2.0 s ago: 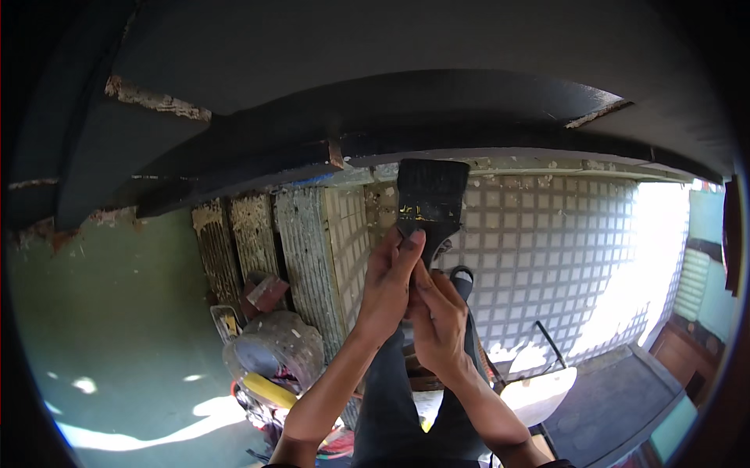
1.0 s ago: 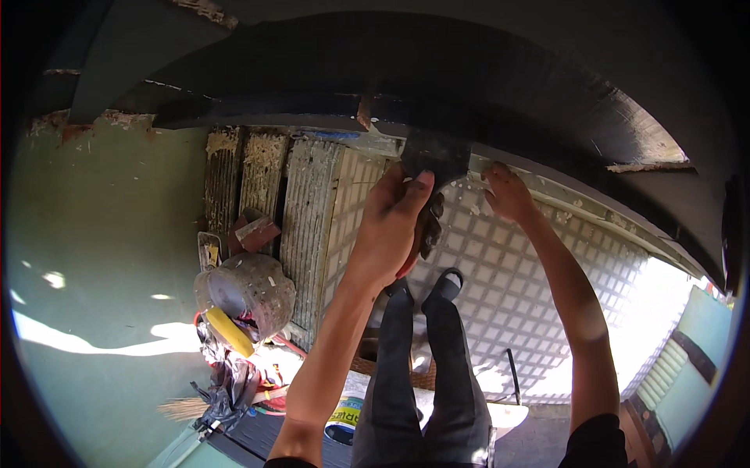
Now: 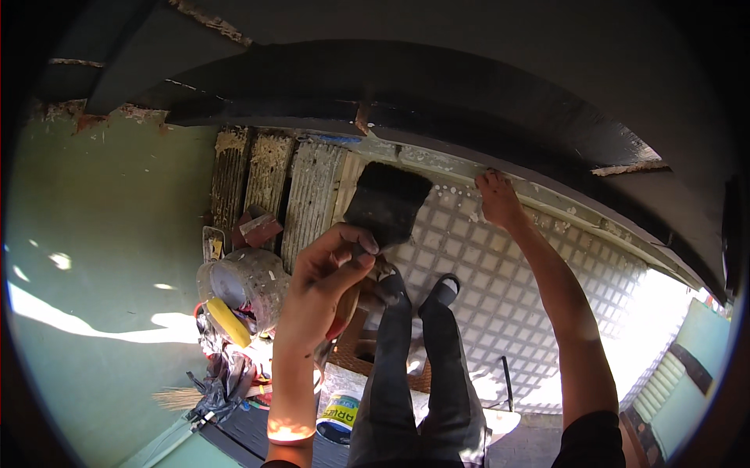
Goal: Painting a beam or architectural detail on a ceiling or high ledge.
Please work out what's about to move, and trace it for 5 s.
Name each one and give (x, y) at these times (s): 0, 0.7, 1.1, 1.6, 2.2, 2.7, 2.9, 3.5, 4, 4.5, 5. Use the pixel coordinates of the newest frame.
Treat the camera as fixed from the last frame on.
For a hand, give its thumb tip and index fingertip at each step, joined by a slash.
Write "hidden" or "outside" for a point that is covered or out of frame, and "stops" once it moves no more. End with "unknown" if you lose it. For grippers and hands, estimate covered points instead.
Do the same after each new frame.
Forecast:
wide black paintbrush with red-tipped handle: (376, 230) (365, 161) (370, 161) (359, 164) (379, 162) (415, 207) (427, 245) (518, 306) (575, 297) (594, 312) (598, 294)
left hand: (366, 259)/(371, 228) (384, 166)/(376, 166) (387, 151)/(383, 159) (364, 159)/(363, 172) (392, 151)/(388, 161) (431, 215)/(418, 214) (443, 276)/(435, 259) (482, 346)/(519, 310) (459, 259)/(491, 242) (476, 195)/(505, 184) (488, 195)/(511, 192)
right hand: (489, 200)/(479, 180) (491, 203)/(482, 182) (491, 205)/(483, 182) (490, 206)/(484, 183) (486, 201)/(479, 180) (486, 201)/(480, 179) (470, 246)/(472, 230) (512, 345)/(533, 322) (572, 329)/(573, 312) (566, 369)/(579, 331) (564, 332)/(574, 321)

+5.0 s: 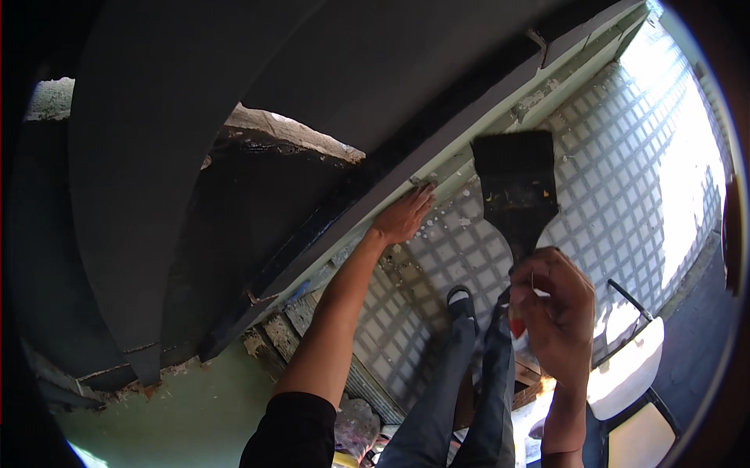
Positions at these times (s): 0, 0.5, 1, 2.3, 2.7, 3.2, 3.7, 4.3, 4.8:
wide black paintbrush with red-tipped handle: (520, 216) (366, 143) (378, 145) (457, 165) (409, 160) (431, 176) (388, 166) (426, 185) (409, 165)
left hand: (421, 217)/(433, 193) (420, 224)/(429, 202) (416, 225)/(425, 205) (432, 231)/(439, 214) (407, 222)/(417, 199) (421, 221)/(428, 202) (420, 225)/(428, 209) (426, 223)/(434, 199) (422, 215)/(430, 194)
right hand: (521, 297)/(516, 278) (426, 208)/(410, 150) (444, 201)/(420, 142) (489, 221)/(472, 174) (445, 213)/(423, 164) (477, 237)/(454, 184) (427, 262)/(406, 181) (452, 251)/(435, 193) (442, 234)/(424, 179)

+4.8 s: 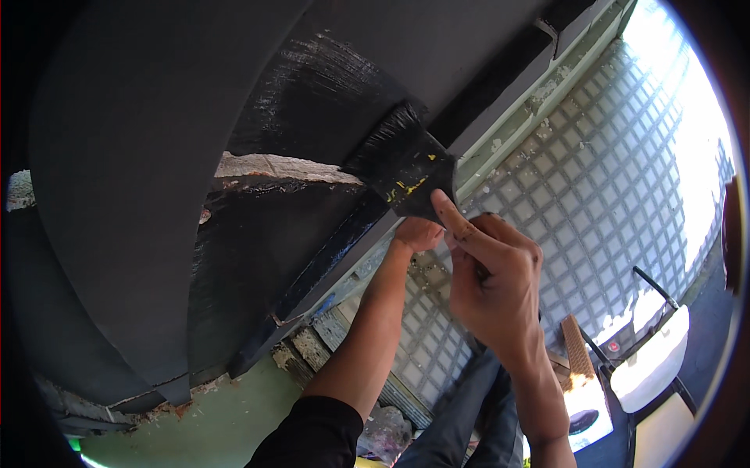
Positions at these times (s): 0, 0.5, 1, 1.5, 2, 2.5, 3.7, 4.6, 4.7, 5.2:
wide black paintbrush with red-tipped handle: (422, 185) (512, 197) (420, 201) (440, 195) (398, 250) (520, 119) (458, 164) (518, 164) (527, 152) (390, 111)
left hand: (441, 219)/(447, 196) (447, 227)/(452, 211) (439, 228)/(443, 212) (447, 222)/(451, 203) (443, 229)/(448, 209) stops
right hand: (463, 254)/(440, 200) (548, 265)/(535, 214) (459, 264)/(438, 229) (484, 256)/(463, 222) (452, 296)/(430, 262) (553, 171)/(557, 159) (485, 216)/(470, 175) (538, 219)/(562, 163) (542, 222)/(571, 162) (443, 173)/(419, 124)

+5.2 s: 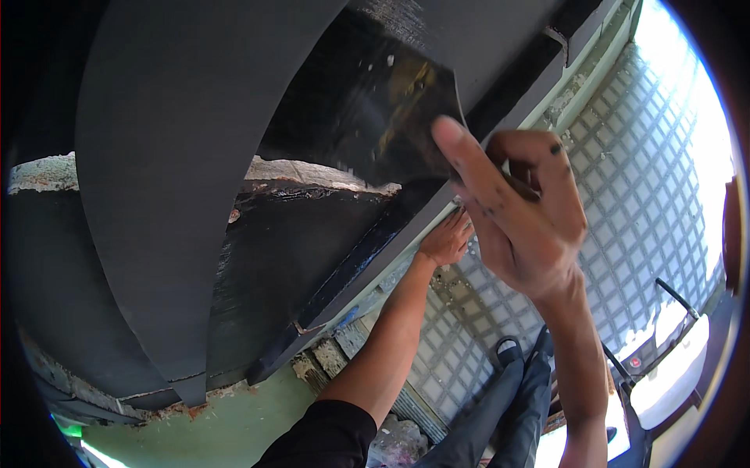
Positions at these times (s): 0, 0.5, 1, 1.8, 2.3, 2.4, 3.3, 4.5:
wide black paintbrush with red-tipped handle: (412, 123) (409, 135) (469, 139) (534, 133) (523, 155) (499, 130) (513, 141) (653, 446)
left hand: (464, 244)/(469, 225) (462, 243)/(466, 224) (444, 237)/(448, 222) (465, 243)/(469, 227) (464, 243)/(470, 226) (465, 240)/(470, 225) (466, 242)/(469, 228) (428, 373)/(422, 356)
right hand: (464, 182)/(438, 134) (484, 206)/(454, 150) (475, 201)/(447, 141) (561, 202)/(538, 143) (570, 202)/(537, 152) (555, 185)/(521, 138) (570, 191)/(541, 152) outside

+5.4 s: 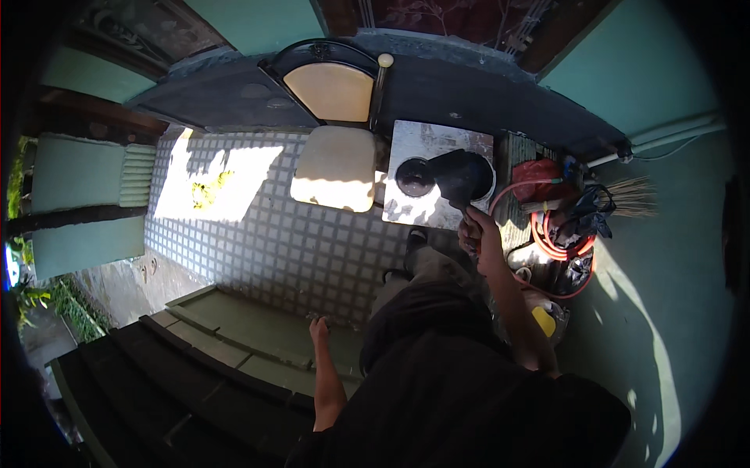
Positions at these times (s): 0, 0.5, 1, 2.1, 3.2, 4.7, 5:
wide black paintbrush with red-tipped handle: (459, 190) (455, 206) (425, 208) (415, 203) (423, 191) (415, 205) (423, 201)
left hand: (321, 316)/(323, 316) (385, 229)/(385, 225) (401, 213)/(398, 207) (398, 206)/(398, 201) (398, 213)/(401, 204) (397, 204)/(397, 202) (399, 203)/(399, 201)
right hand: (470, 208)/(464, 218) (461, 226)/(455, 228) (420, 229)/(426, 214) (409, 223)/(416, 209) (420, 204)/(426, 195) (415, 216)/(410, 219) (421, 213)/(428, 205)

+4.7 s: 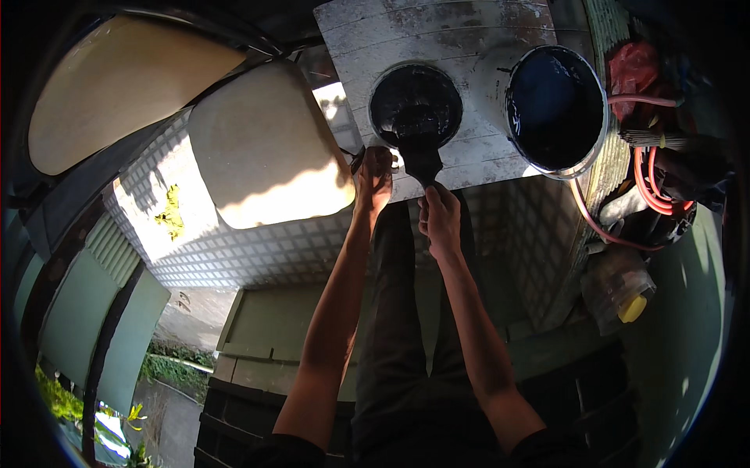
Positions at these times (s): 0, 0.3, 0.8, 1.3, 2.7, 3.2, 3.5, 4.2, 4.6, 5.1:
wide black paintbrush with red-tipped handle: (423, 164) (436, 160) (428, 158) (434, 161) (436, 158) (435, 162) (448, 148) (459, 137) (458, 143) (453, 152)
right hand: (430, 187)/(425, 200) (444, 192)/(451, 165) (431, 196)/(433, 166) (439, 199)/(440, 170) (446, 196)/(445, 167) (449, 198)/(444, 170) (458, 188)/(453, 159) (483, 180)/(470, 144) (483, 183)/(469, 150) (471, 181)/(464, 165)

